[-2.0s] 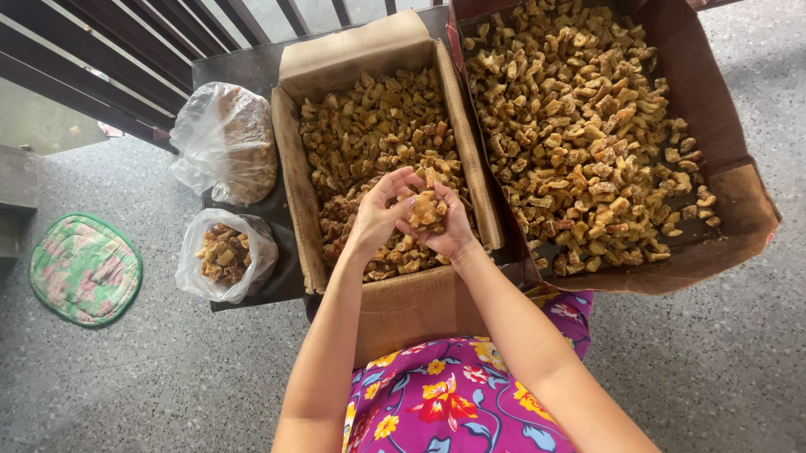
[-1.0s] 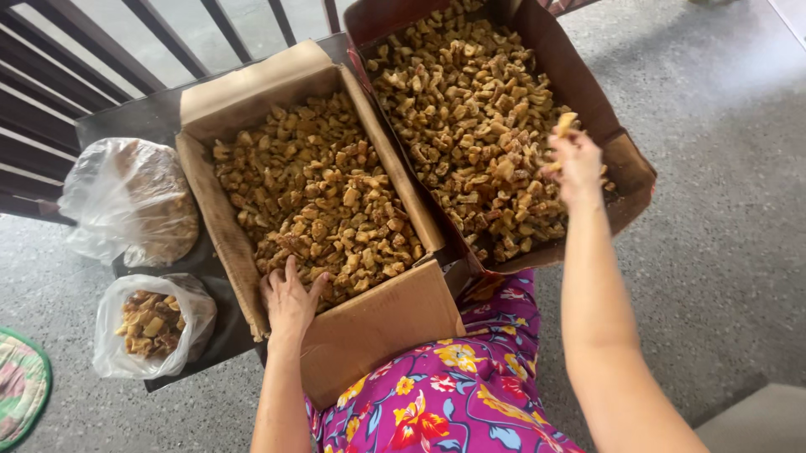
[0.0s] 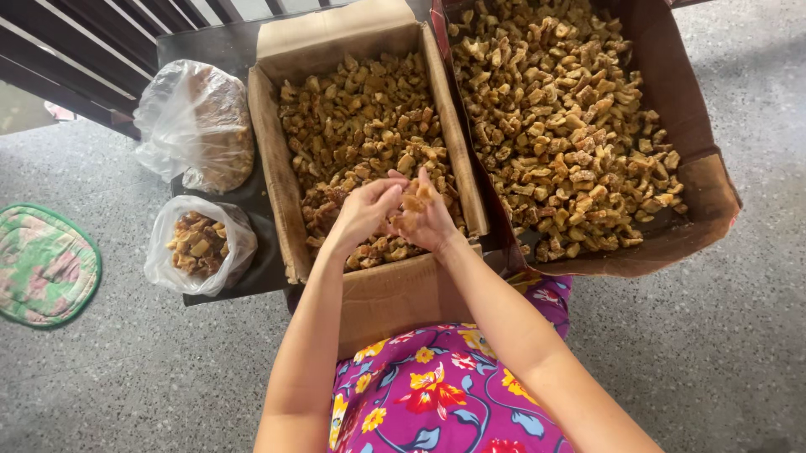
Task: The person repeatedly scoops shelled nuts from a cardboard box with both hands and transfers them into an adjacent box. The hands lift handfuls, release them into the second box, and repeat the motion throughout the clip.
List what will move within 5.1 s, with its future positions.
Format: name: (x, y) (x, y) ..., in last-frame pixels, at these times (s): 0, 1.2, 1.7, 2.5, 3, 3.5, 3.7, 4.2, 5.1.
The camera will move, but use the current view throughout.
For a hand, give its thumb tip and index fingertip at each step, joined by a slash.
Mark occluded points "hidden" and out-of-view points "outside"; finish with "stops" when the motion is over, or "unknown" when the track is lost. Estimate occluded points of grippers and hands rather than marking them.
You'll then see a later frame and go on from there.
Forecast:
handful of shelled nuts: (412, 208) (399, 209) (393, 213) (403, 207) (404, 206) (403, 206) (397, 210) (390, 221) (411, 201)
left hand: (391, 190)/(401, 187) (370, 175)/(380, 166) (356, 163)/(372, 155) (396, 192)/(393, 183) (343, 209)/(340, 197) (390, 215)/(385, 196) (361, 201)/(373, 193) (373, 194)/(375, 191) (327, 223)/(322, 210)
right hand: (425, 163)/(386, 171) (416, 176)/(385, 176) (411, 177)/(380, 183) (417, 171)/(386, 182) (412, 174)/(388, 176) (412, 180)/(391, 181) (404, 184)/(384, 184) (388, 199)/(376, 204) (429, 167)/(403, 171)

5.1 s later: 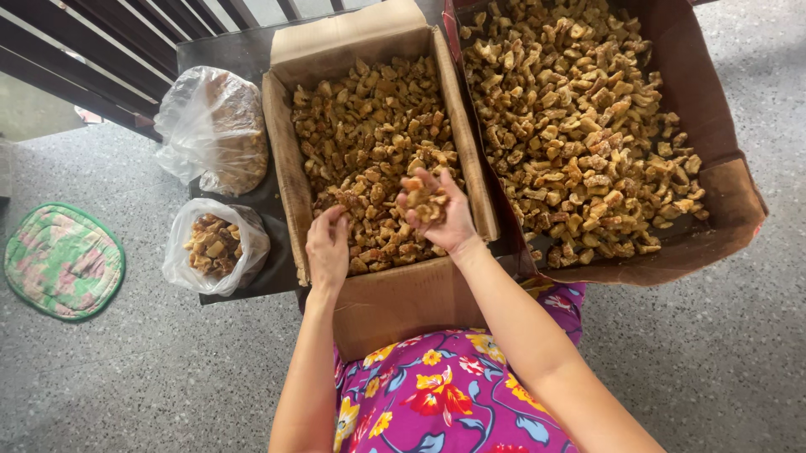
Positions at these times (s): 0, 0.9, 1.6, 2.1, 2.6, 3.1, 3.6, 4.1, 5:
handful of shelled nuts: hidden hidden (393, 200) (401, 200) (407, 198) (395, 208) (412, 194) (418, 198) (416, 199)
left hand: (342, 219)/(337, 207) (390, 262)/(371, 227) (377, 203)/(376, 184) (344, 184)/(359, 178) (383, 196)/(384, 189) (389, 197)/(382, 195) (380, 188)/(379, 183) (410, 192)/(403, 179) (397, 181)/(399, 172)
right hand: (445, 166)/(419, 170) (438, 196)/(437, 179) (419, 196)/(410, 181) (444, 166)/(407, 166) (441, 167)/(400, 168) (398, 189)/(390, 191) (438, 168)/(403, 164) (432, 169)/(396, 167) (440, 167)/(399, 168)

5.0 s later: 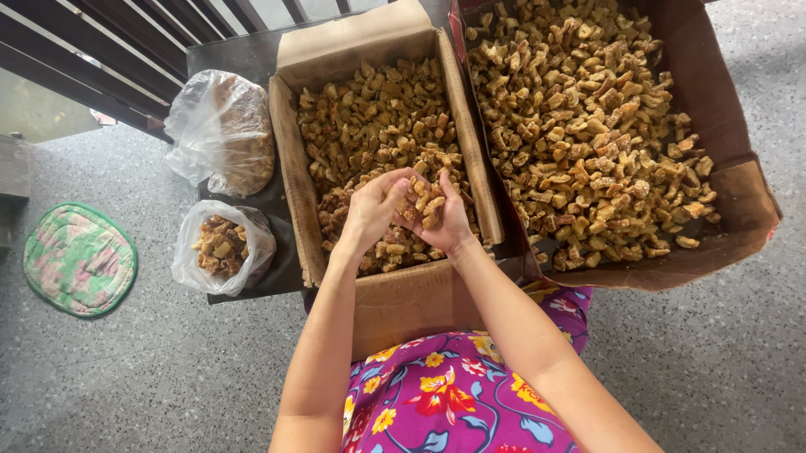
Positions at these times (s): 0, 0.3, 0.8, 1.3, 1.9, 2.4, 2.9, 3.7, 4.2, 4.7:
handful of shelled nuts: (423, 203) (414, 202) (420, 205) (419, 216) (409, 213) (421, 204) (440, 193) hidden hidden hidden
left hand: (403, 186)/(406, 176) (382, 178)/(393, 162) (398, 177)/(405, 160) (412, 194)/(413, 180) (392, 186)/(394, 178) (394, 190)/(390, 167) (353, 234)/(347, 218) (389, 214)/(366, 194) (404, 223)/(401, 196) (385, 182)/(392, 168)
right hand: (447, 171)/(406, 172) (444, 171)/(401, 172) (438, 174)/(406, 176) (427, 177)/(395, 188) (407, 192)/(396, 189) (432, 179)/(415, 176) (452, 168)/(436, 170) (472, 156)/(472, 145) (432, 186)/(408, 189) (450, 176)/(407, 181)

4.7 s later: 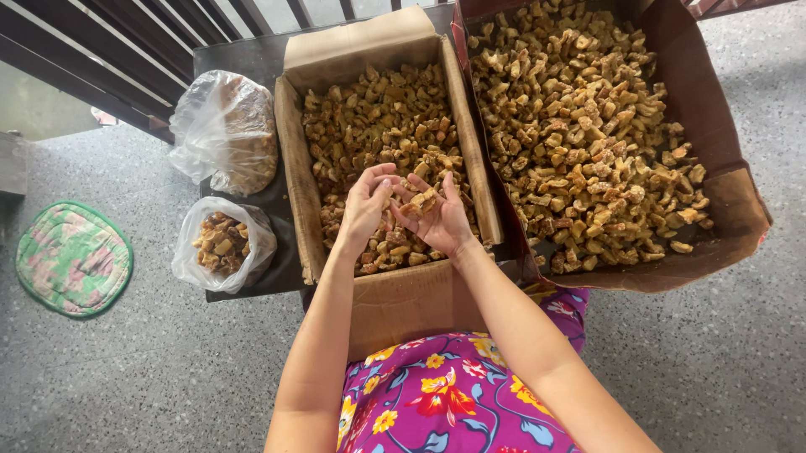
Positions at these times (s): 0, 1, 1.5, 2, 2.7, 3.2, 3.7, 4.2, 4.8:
handful of shelled nuts: (422, 201) (440, 197) (444, 194) (442, 198) (434, 200) (432, 197) (470, 188) hidden hidden
left hand: (389, 178)/(396, 164) (383, 184)/(381, 170) (383, 246)/(372, 225) (390, 255)/(393, 234) (406, 195)/(416, 172) (374, 202)/(388, 170) (390, 239)/(352, 197) (388, 236)/(362, 211) (384, 241)/(373, 218)
right hand: (452, 174)/(410, 178) (459, 168)/(431, 166) (464, 169)/(437, 164) (464, 168)/(433, 165) (457, 170)/(424, 167) (450, 173)/(425, 166) (490, 161)/(470, 164) (529, 136)/(546, 110) (395, 213)/(395, 194)

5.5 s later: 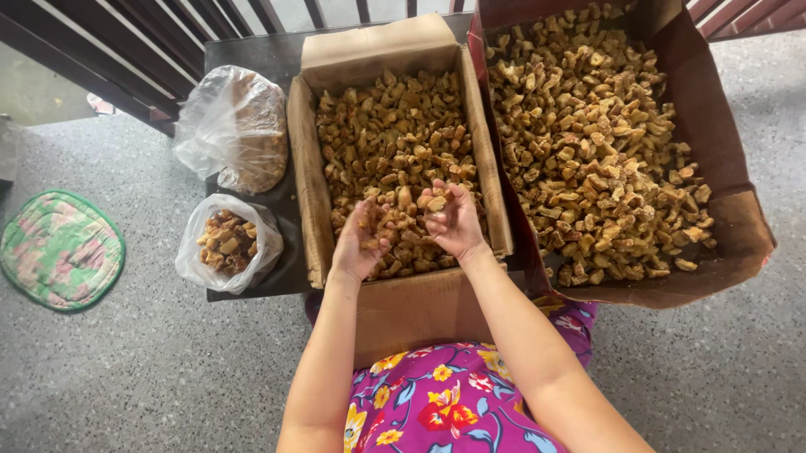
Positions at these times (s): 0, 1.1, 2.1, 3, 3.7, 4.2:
handful of shelled nuts: (429, 205) (432, 205) (435, 207) (430, 207) (445, 204) (603, 153)
left hand: (363, 202)/(377, 197) (382, 168)/(411, 169) (354, 184)/(372, 182) (380, 193)/(379, 173) (381, 177)/(378, 163) (436, 244)/(403, 190)
right hand: (451, 186)/(438, 186) (459, 179)/(426, 175) (461, 178)/(428, 173) (453, 178)/(420, 177) (461, 173)/(435, 178) (645, 114)/(647, 103)

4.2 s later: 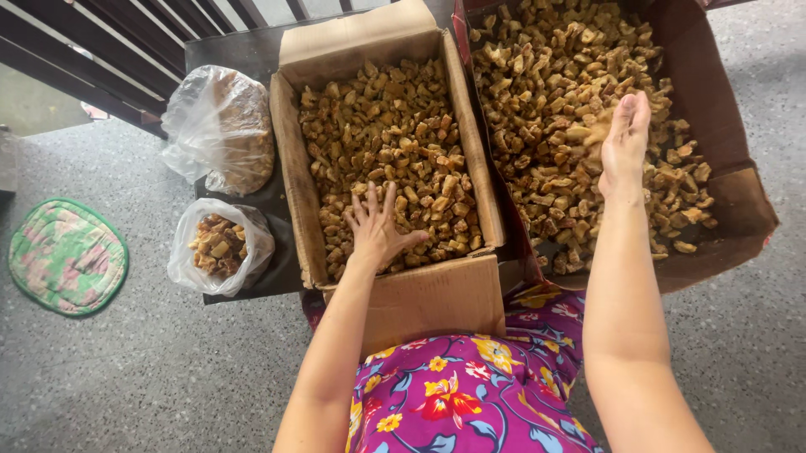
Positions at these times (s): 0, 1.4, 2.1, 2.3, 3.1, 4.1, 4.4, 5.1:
handful of shelled nuts: hidden (421, 204) (534, 150) (508, 165) (425, 203) (604, 155) hidden hidden
left hand: (427, 238)/(391, 186) (399, 208)/(409, 163) (472, 219)/(459, 178) (450, 213)/(450, 190) (400, 181)/(410, 159) (410, 218)/(409, 197) (392, 215)/(392, 206) (379, 210)/(382, 206)
right hand: (632, 95)/(636, 83) (457, 169)/(409, 169) (576, 130)/(553, 108) (546, 133)/(522, 125) (452, 169)/(418, 165) (596, 145)/(644, 130) (450, 167)/(446, 159) (439, 194)/(433, 184)

